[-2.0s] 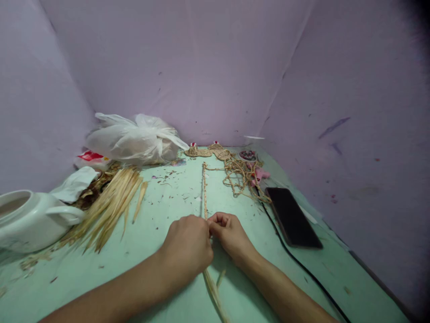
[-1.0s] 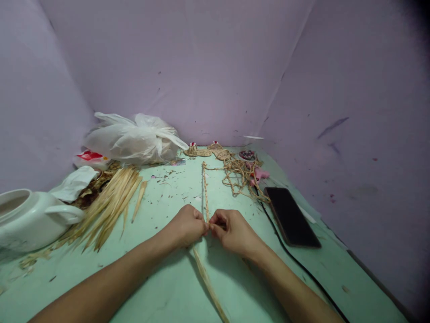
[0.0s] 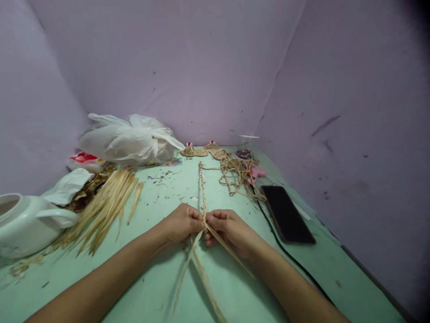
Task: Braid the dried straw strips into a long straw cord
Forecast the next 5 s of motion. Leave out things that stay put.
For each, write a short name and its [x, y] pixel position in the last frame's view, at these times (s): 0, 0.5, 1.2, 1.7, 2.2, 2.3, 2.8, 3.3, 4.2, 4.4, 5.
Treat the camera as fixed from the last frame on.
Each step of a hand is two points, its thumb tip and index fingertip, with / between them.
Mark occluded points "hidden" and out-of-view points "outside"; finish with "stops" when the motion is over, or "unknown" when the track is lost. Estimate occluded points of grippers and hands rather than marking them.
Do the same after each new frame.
dried straw strip: hidden hidden hidden hidden hidden hidden hidden hidden hidden [113, 206] [166, 244]
left hand: [208, 228]/[199, 231] [203, 238]/[196, 252] [210, 225]/[209, 234] [207, 224]/[204, 232] [201, 234]/[197, 235] [200, 235]/[199, 235] [205, 229]/[201, 231] [205, 231]/[202, 237] [122, 178]/[123, 179] [132, 187]/[128, 190] [178, 229]/[181, 233]
right hand: [206, 215]/[208, 225] [204, 227]/[207, 231] [201, 221]/[206, 229] [202, 222]/[207, 227] [208, 233]/[209, 237] [208, 238]/[207, 244] [210, 219]/[214, 233] [205, 226]/[207, 236] [198, 229]/[202, 239] stops

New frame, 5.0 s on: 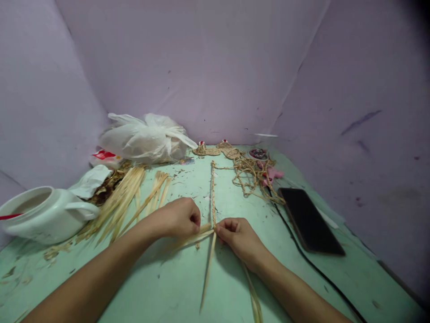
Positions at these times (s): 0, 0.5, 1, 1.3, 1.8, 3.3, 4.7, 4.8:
dried straw strip: [180, 242] [182, 249] [187, 260] [191, 266] [228, 273] [236, 271] hidden hidden
left hand: [192, 228]/[194, 232] [202, 231]/[201, 237] [207, 236]/[202, 240] [208, 237]/[205, 239] [220, 235]/[208, 233] [220, 238]/[221, 227] [215, 239]/[217, 240] [216, 238]/[218, 240]
right hand: [213, 228]/[217, 238] [213, 228]/[217, 237] [213, 228]/[214, 236] [212, 228]/[214, 236] [216, 230]/[218, 236] [215, 222]/[220, 233] [222, 246]/[221, 256] [222, 246]/[221, 256]

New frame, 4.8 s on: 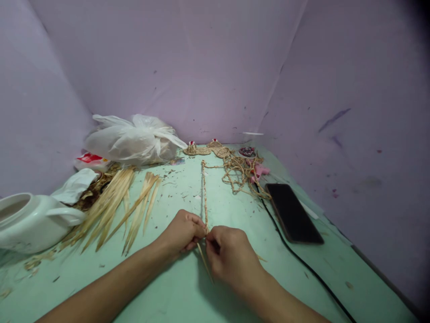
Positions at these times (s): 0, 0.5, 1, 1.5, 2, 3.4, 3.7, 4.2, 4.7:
left hand: [203, 235]/[205, 237] [205, 231]/[205, 235] [208, 232]/[205, 237] [200, 233]/[199, 242] [211, 246]/[207, 256] [206, 238]/[202, 246] [206, 235]/[202, 242] [199, 241]/[194, 253] [206, 224]/[201, 228]
right hand: [209, 243]/[208, 253] [212, 244]/[208, 250] [210, 222]/[209, 226] [207, 230]/[208, 238] [204, 229]/[205, 234] [208, 255]/[206, 264] [213, 227]/[213, 234] [204, 233]/[209, 237] [200, 231]/[207, 236]

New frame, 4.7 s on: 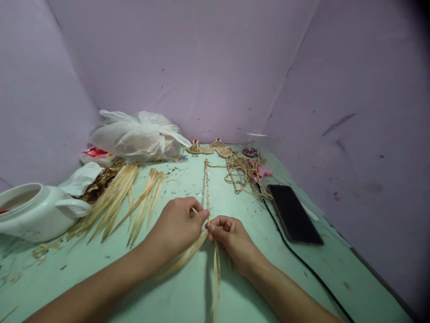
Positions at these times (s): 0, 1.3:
left hand: [211, 221]/[205, 225] [203, 243]/[199, 244]
right hand: [205, 227]/[211, 232] [214, 239]/[218, 250]

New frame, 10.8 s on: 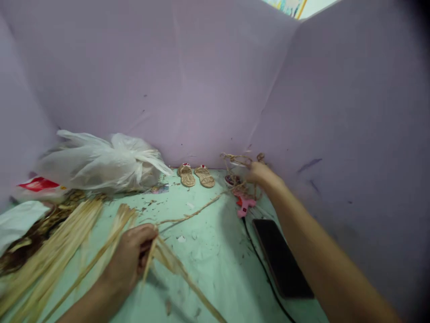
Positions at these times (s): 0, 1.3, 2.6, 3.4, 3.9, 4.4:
braided straw cord: [196, 213] [184, 195] [181, 194] [185, 200] [180, 208] [171, 213]
right hand: [246, 172]/[248, 167] [192, 185]/[189, 184] [193, 188]/[196, 193] [193, 177]/[189, 179] [184, 194]/[183, 195] [177, 209]/[178, 199]

